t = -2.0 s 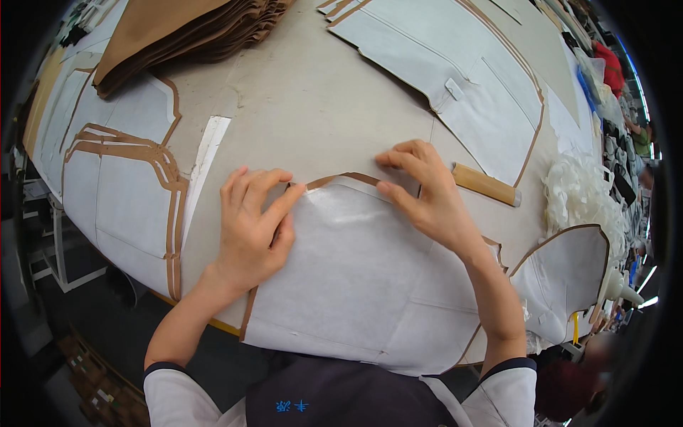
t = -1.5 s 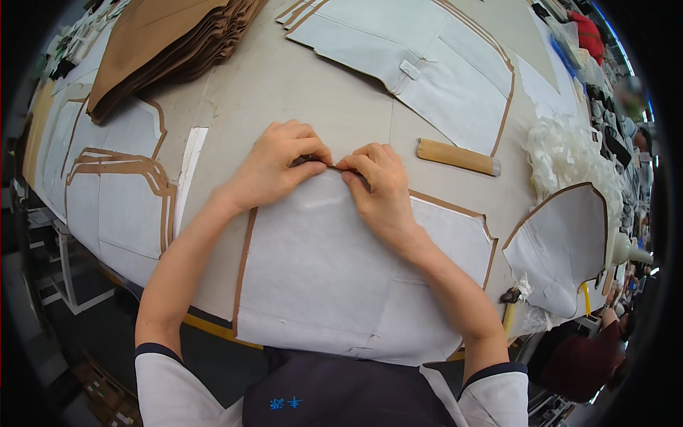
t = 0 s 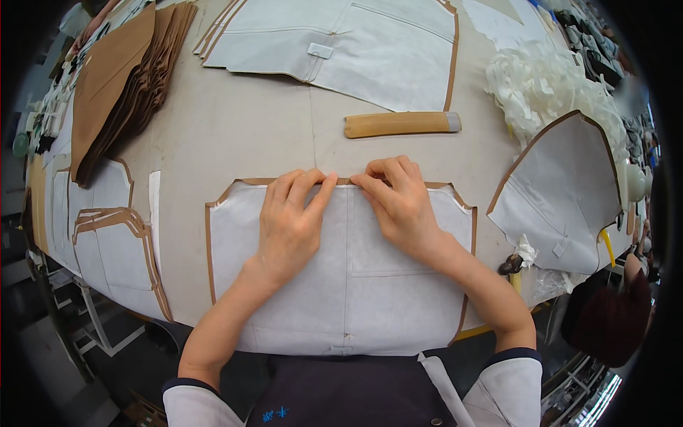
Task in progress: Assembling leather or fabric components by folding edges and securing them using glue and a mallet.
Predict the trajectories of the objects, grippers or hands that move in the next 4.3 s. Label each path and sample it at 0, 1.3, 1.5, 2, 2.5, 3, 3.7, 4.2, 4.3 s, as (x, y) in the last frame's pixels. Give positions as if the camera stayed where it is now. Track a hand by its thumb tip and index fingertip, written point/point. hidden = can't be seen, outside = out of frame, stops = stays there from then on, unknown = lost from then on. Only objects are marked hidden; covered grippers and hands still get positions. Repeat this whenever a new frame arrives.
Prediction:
brown leather panel with white lining: (344, 272) (343, 263) (344, 263) (344, 266) (349, 272) (351, 280) (362, 273) stops
flat bamboo folding tool: (402, 124) (402, 124) (402, 124) (402, 124) (397, 125) (508, 216) (502, 189) (492, 170) (487, 165)
left hand: (309, 205)/(331, 175) (317, 209)/(338, 182) (318, 208)/(340, 183) (308, 211)/(329, 185) (363, 198)/(364, 169) (424, 219)/(434, 202) (425, 240)/(442, 213) stops
right hand: (374, 193)/(358, 179) (367, 194)/(353, 182) (369, 206)/(355, 185) (368, 211)/(358, 186) (388, 129)/(381, 110) (486, 225)/(482, 202) (485, 212)/(476, 201) (480, 197)/(469, 190) (479, 192)/(470, 189)

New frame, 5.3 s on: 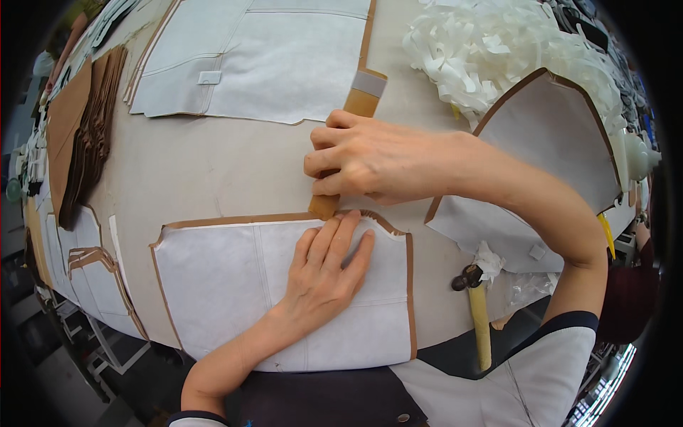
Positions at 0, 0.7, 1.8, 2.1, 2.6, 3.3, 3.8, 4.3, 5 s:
brown leather panel with white lining: (280, 295) (249, 295) (242, 288) (239, 288) (236, 291) (271, 294) (256, 300) (248, 304) (250, 302)
flat bamboo folding tool: (348, 144) (235, 167) (179, 159) (170, 164) (167, 165) (173, 157) stops
mallet with yellow handle and wrapped head: (478, 310) (478, 310) (478, 310) (478, 310) (478, 310) (482, 317) (216, 323) (198, 256) (205, 247)
left hand: (354, 260)/(364, 231) (205, 268)/(188, 250) (225, 267)/(193, 239) (224, 268)/(194, 241) (213, 275)/(190, 253) (211, 262)/(197, 244) (181, 247)/(169, 231) (188, 243)/(175, 226) (186, 244)/(174, 227)
right hand: (350, 194)/(347, 190) (234, 203)/(210, 202) (192, 190)/(185, 204) (184, 201)/(180, 212) (172, 199)/(158, 207) (485, 275)/(502, 257) (236, 263)/(201, 233) (184, 222)/(169, 193) (189, 224)/(173, 197)

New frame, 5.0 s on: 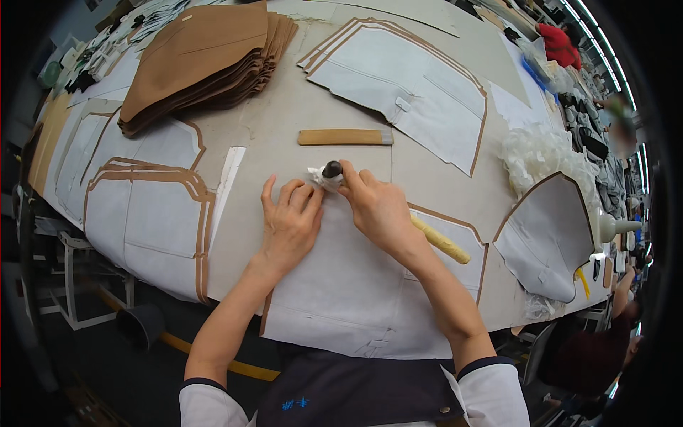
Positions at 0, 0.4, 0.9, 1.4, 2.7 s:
brown leather panel with white lining: (368, 275) (371, 276) (380, 274) (392, 279) (395, 276)
mallet with yellow handle and wrapped head: (390, 208) (397, 207) (462, 234) (471, 245) (516, 258)
left hand: (316, 210)/(322, 189) (313, 211)/(324, 190) (315, 209)/(323, 189) (389, 233)/(399, 213) (446, 255)/(460, 238)
right hand: (343, 192)/(343, 164) (348, 183)/(354, 154) (427, 204)/(435, 183) (418, 217)/(431, 191) (475, 236)/(489, 216)

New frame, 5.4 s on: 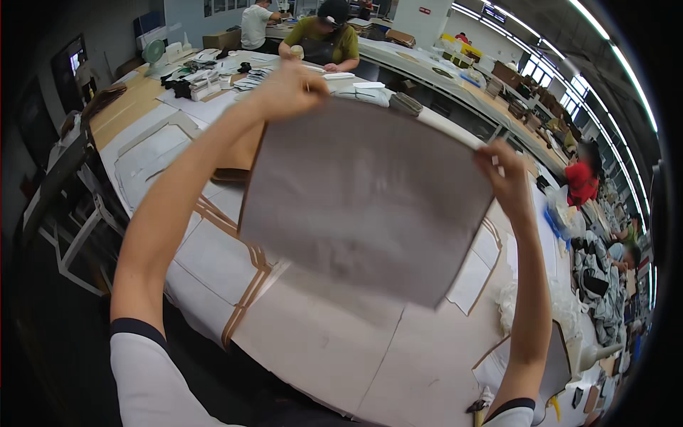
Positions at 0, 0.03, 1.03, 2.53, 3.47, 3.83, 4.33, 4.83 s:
brown leather panel with white lining: (363, 197) (354, 167) (284, 132) (280, 160) stops
brown leather panel with white lining: (475, 269) (475, 269) (475, 269) (493, 261) (392, 355) (373, 350) (369, 348) (369, 343)
left hand: (318, 107)/(323, 97) (305, 79)/(310, 72) (216, 164)/(218, 156) (364, 250)/(374, 249) (295, 340)/(296, 332) (279, 336)/(276, 331) (287, 348)/(289, 337) (288, 340)/(289, 333)
right hand: (477, 162)/(477, 153) (467, 131)/(467, 122) (318, 170)/(313, 159) (458, 285)/(458, 271) (391, 415)/(395, 404) (359, 407)/(357, 400) (303, 326)/(295, 319) (309, 339)/(297, 325)

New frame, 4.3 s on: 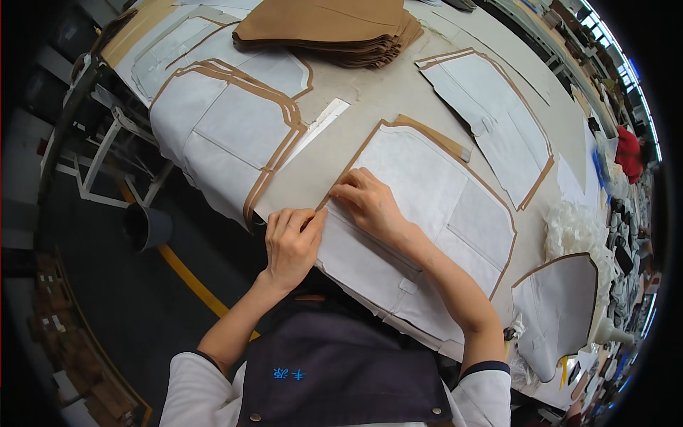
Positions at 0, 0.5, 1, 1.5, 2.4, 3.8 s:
left hand: (321, 225)/(325, 211) (323, 215)/(326, 205) (320, 215)/(323, 205) (313, 202)/(310, 200) (317, 198)/(310, 199) (304, 199)/(306, 194)
right hand: (343, 199)/(333, 189) (348, 216)/(336, 197) (348, 218)/(330, 199) (344, 222)/(334, 204) (343, 220)/(334, 204) (437, 271)/(428, 253)

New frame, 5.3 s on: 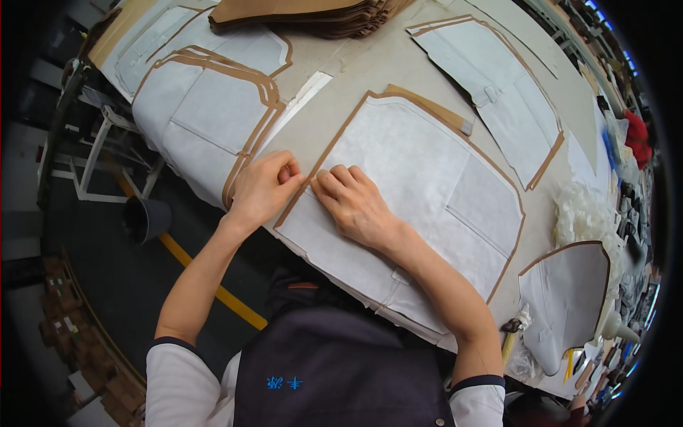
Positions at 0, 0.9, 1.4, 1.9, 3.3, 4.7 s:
brown leather panel with white lining: (411, 208) (419, 217) (419, 216) (415, 232) (412, 234) (420, 229)
left hand: (297, 177)/(290, 174) (278, 159)/(286, 151) (304, 163)/(300, 167) (368, 126)/(368, 116) (437, 164)/(450, 163) (427, 167)/(451, 163)
right hand: (325, 203)/(319, 186) (503, 310)/(501, 295) (487, 290)/(485, 290) (495, 313)/(495, 316) (459, 183)/(456, 171) (455, 193)/(456, 178)

